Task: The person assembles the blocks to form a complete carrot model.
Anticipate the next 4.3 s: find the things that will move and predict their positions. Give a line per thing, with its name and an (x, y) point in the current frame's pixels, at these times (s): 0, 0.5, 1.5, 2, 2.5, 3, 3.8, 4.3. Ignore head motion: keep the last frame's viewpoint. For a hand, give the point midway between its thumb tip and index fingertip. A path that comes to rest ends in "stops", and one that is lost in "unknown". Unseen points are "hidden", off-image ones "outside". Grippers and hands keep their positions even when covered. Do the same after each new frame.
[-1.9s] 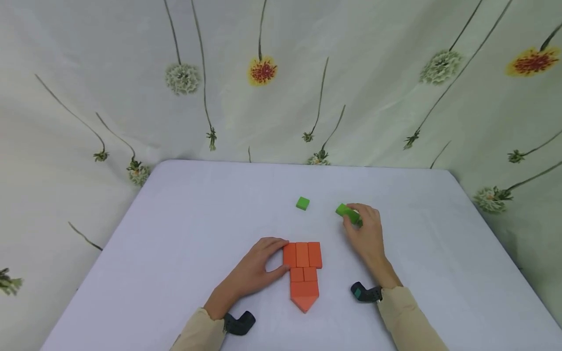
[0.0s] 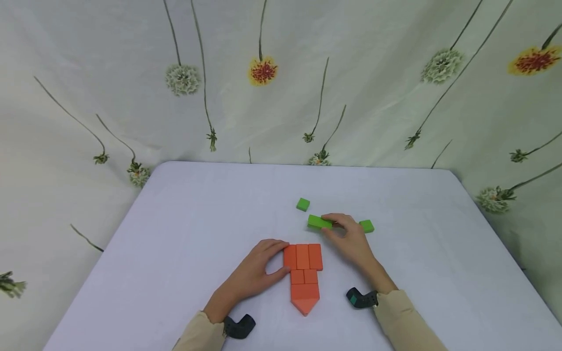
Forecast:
long green rectangular block: (320, 223) (306, 233) (302, 239) stops
right hand: (311, 224) (297, 233) (294, 239) (301, 231) (321, 219) (340, 217) (352, 225) (345, 222)

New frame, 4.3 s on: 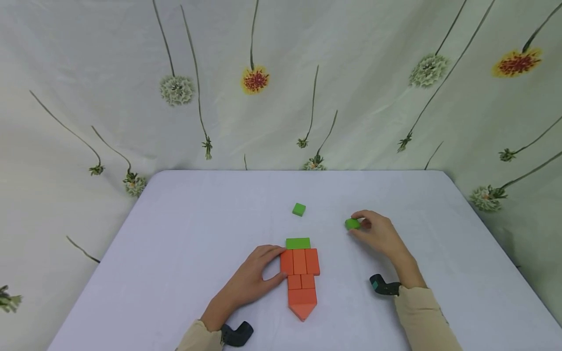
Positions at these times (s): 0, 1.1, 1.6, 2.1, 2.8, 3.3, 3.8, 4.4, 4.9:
small green square block: (352, 224) (318, 231) (313, 234) stops
right hand: (340, 225) (307, 232) (302, 236) (302, 236) (302, 233) (302, 222) (295, 211) (291, 212) (285, 217)

